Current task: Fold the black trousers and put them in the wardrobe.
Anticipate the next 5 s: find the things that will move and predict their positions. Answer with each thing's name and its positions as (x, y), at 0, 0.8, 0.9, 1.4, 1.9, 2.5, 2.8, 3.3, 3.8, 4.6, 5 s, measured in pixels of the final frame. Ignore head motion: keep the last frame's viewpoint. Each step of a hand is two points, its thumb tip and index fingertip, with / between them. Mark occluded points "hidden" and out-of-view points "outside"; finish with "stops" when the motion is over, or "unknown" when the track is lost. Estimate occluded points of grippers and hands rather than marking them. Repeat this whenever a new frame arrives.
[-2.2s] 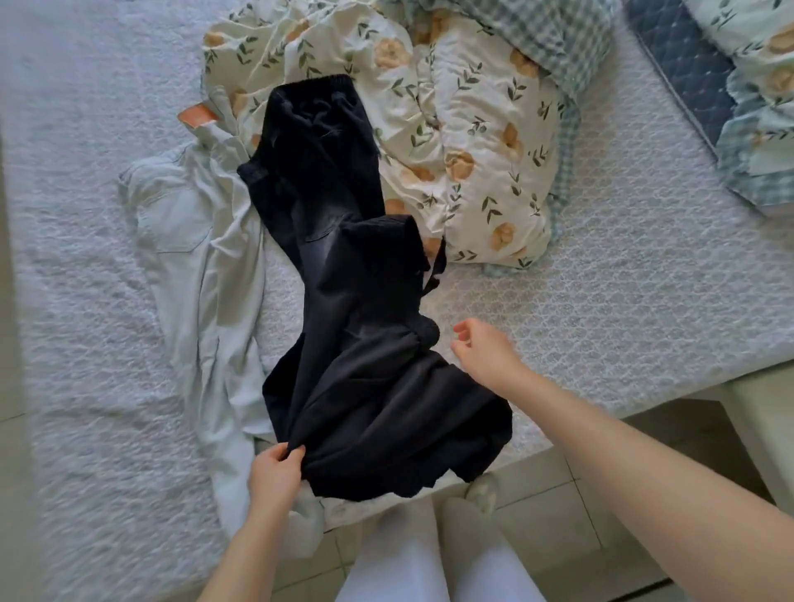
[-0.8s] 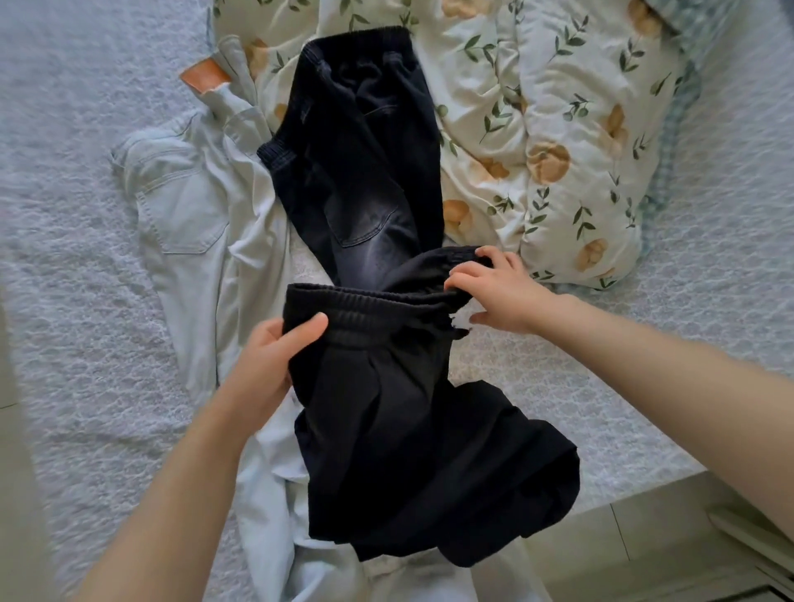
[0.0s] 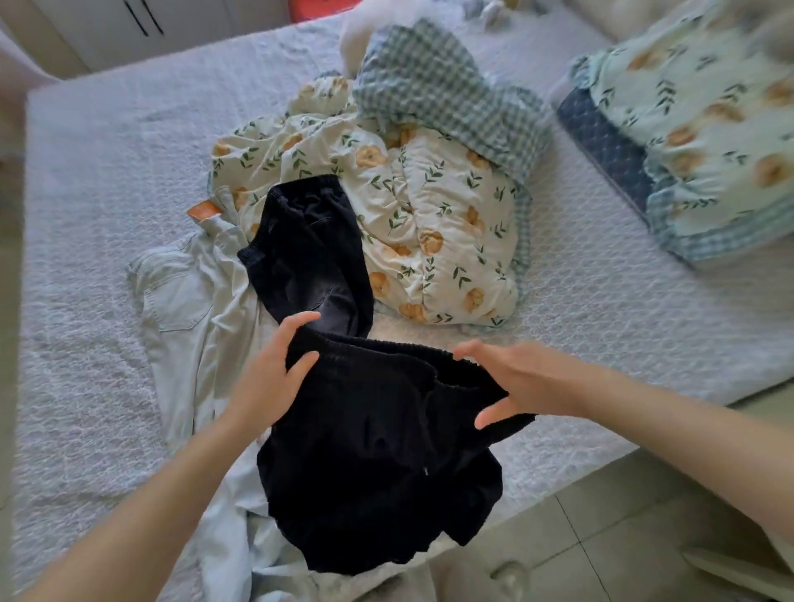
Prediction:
black drawstring trousers: (378, 441) outside outside hidden hidden hidden hidden hidden outside (549, 221) (515, 188)
left hand: (318, 353)/(322, 316) outside outside unknown
right hand: (475, 423)/(457, 353) outside outside unknown

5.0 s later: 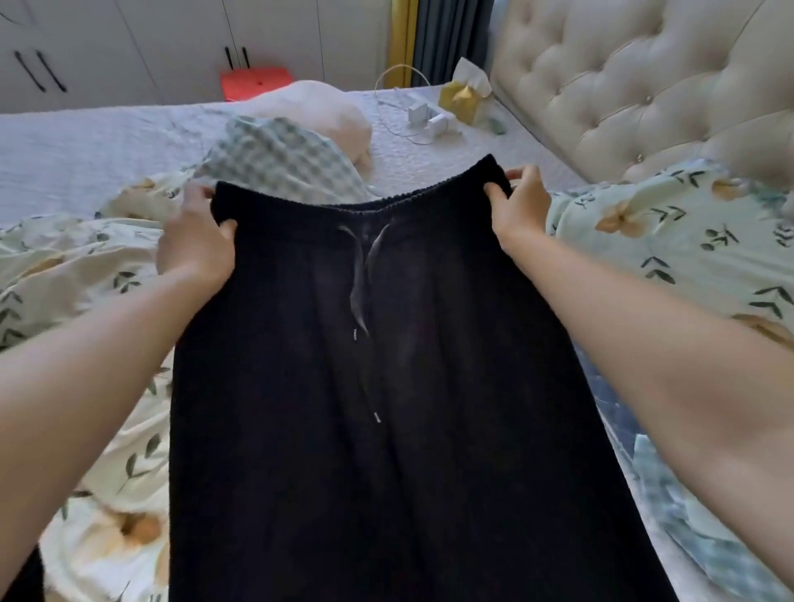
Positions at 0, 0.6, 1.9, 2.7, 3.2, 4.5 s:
black drawstring trousers: (391, 416) (400, 398) (310, 433) (300, 486) (309, 566) outside
left hand: (228, 213)/(205, 191) (346, 308)/(333, 270) (231, 298)/(230, 299) (213, 360)/(203, 366) (236, 506)/(227, 490) outside
right hand: (493, 178)/(507, 174) (453, 261)/(471, 280) (227, 379)/(249, 349) (249, 491)/(258, 462) outside outside

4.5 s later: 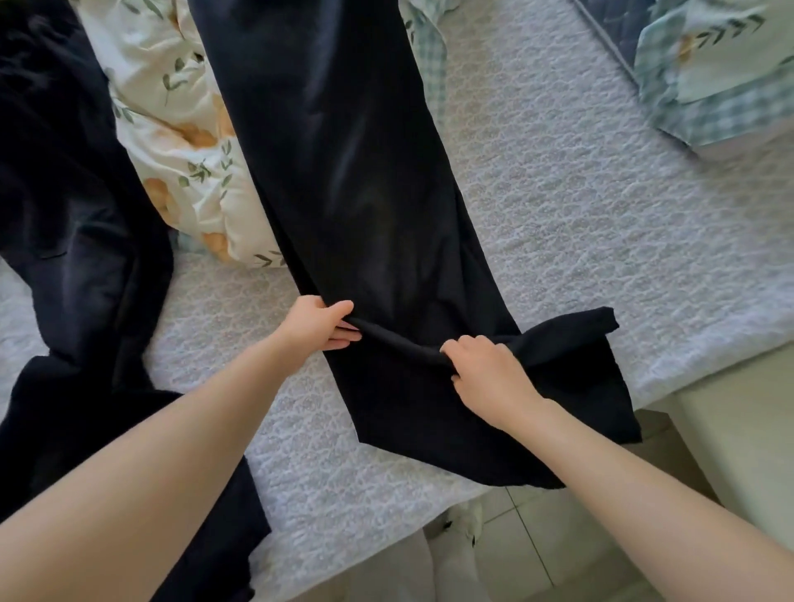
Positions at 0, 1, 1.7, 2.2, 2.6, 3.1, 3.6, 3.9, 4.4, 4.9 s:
black drawstring trousers: (372, 217) (384, 240) (388, 241) (394, 270) (390, 281) (385, 288) (390, 297) (391, 294) (392, 287) (410, 307)
left hand: (351, 302)/(352, 308) (462, 428)/(438, 378) (443, 450)/(435, 437) (451, 518)/(451, 521) (408, 517)/(388, 514) (381, 475)/(381, 474) (380, 506)/(387, 500) (391, 455)/(385, 445) (380, 461)/(366, 462) (377, 519)/(398, 511)
right hand: (455, 365)/(443, 353) (541, 294)/(537, 293) (492, 368)/(495, 365) (473, 425)/(486, 423) (425, 463)/(449, 481) (495, 421)/(483, 407) (533, 421)/(544, 428) (530, 421)/(539, 420) (538, 437)/(537, 434) (568, 458)/(560, 452)

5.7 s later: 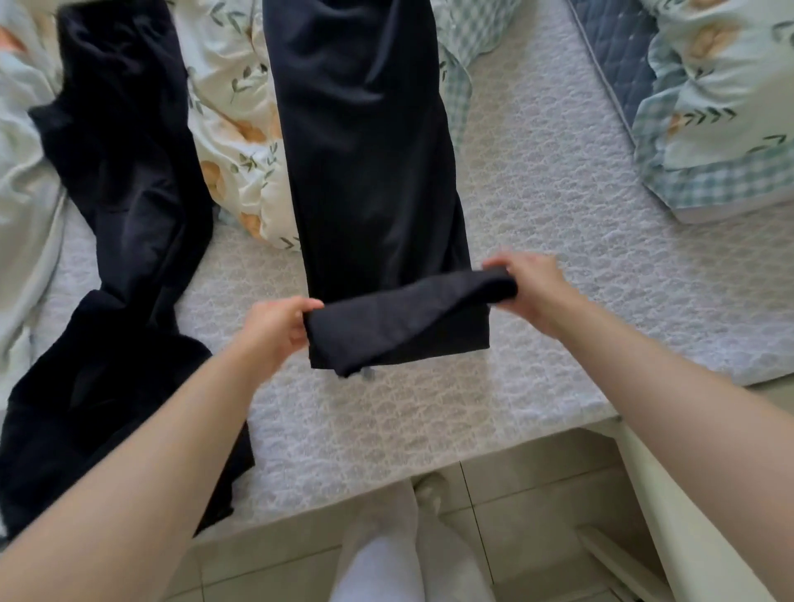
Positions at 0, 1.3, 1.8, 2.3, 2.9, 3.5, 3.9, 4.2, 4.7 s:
black drawstring trousers: (378, 186) (415, 215) (437, 281) (442, 283) (431, 269) (436, 257) (436, 255) (431, 254) (429, 269)
left hand: (314, 307)/(323, 307) (420, 388)/(412, 380) (436, 452)/(404, 423) (431, 363)/(432, 363) (406, 341)/(380, 317) (482, 269)/(496, 229) (500, 267)/(500, 236) (510, 256)/(499, 241) (465, 268)/(464, 272)
right hand: (493, 255)/(483, 265) (555, 346)/(548, 353) (586, 402)/(588, 393) (512, 319)/(509, 306) (526, 251)/(524, 245) (519, 200)/(514, 212) (513, 205)/(519, 212) (481, 207)/(489, 219) (509, 262)/(470, 259)

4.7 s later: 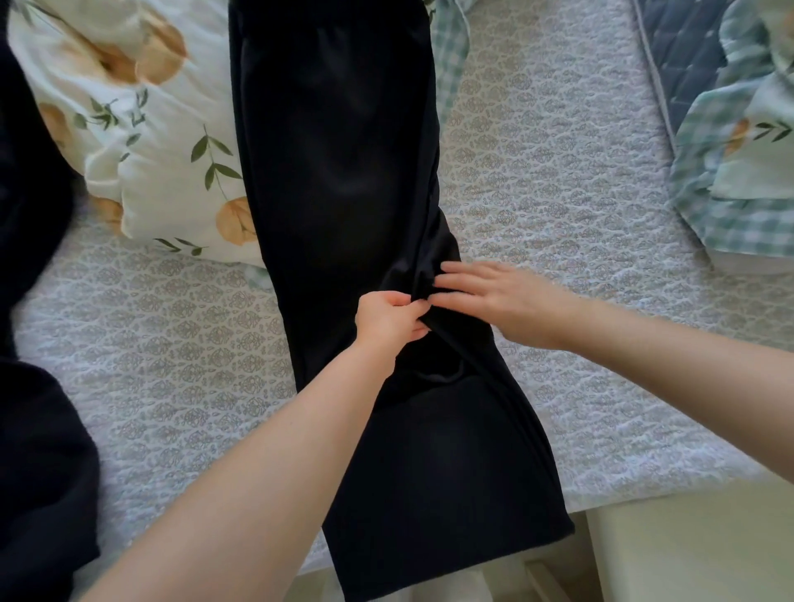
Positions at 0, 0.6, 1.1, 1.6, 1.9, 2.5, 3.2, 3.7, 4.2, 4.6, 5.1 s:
black drawstring trousers: (378, 298) (384, 315) (388, 318) (390, 320) (389, 322) (391, 321) (440, 375) (423, 319) (432, 342) (433, 342) (438, 339)
left hand: (428, 302)/(426, 307) (298, 466)/(371, 450) (312, 460)/(373, 437) (310, 461)/(371, 432) (311, 454)/(371, 432) (321, 440)/(378, 420) (401, 504)/(427, 502) (356, 432)/(359, 421) (371, 459)/(378, 459) (341, 389)/(314, 377) (328, 327)/(307, 281)
right hand: (487, 302)/(436, 291) (504, 339)/(440, 366) (497, 366)/(424, 361) (520, 355)/(520, 356) (504, 356)/(485, 353) (492, 358)/(434, 369) (550, 433)/(543, 446) (554, 376)/(540, 376) (567, 426)/(554, 414) (517, 294)/(538, 270) (525, 297)/(518, 302)

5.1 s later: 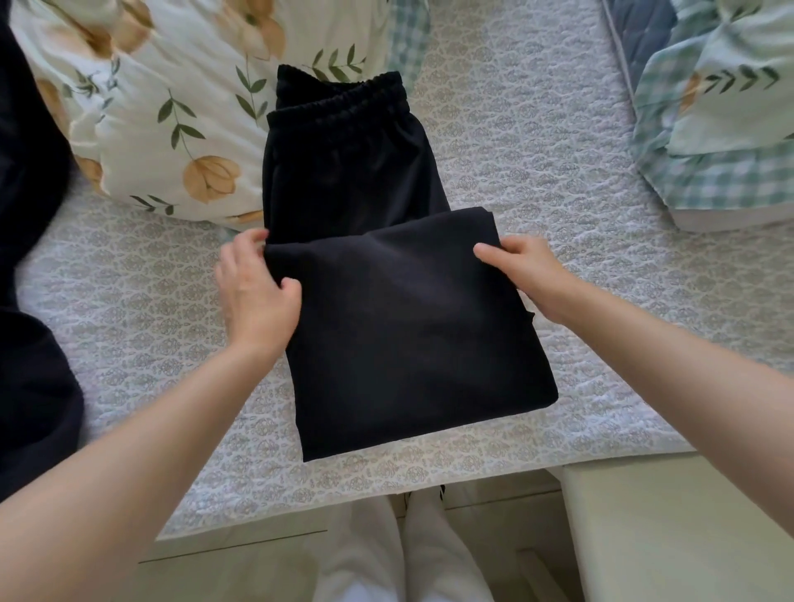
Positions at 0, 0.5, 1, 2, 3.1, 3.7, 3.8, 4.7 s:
black drawstring trousers: (391, 292) (390, 294) (389, 301) (391, 294) (393, 285) (406, 325) (408, 343) (395, 345)
left hand: (286, 278)/(265, 234) (418, 315)/(438, 309) (399, 383)/(422, 387) (448, 319)/(481, 265) (281, 299)/(340, 289) (311, 357)/(362, 335) (331, 387)/(377, 364) (314, 395)/(335, 402)
right hand: (476, 251)/(470, 258) (498, 307)/(482, 302) (491, 331)/(507, 326) (496, 307)/(485, 307) (475, 267)/(424, 285) (499, 315)/(438, 327) (504, 356)/(450, 351) (506, 343)/(490, 328)

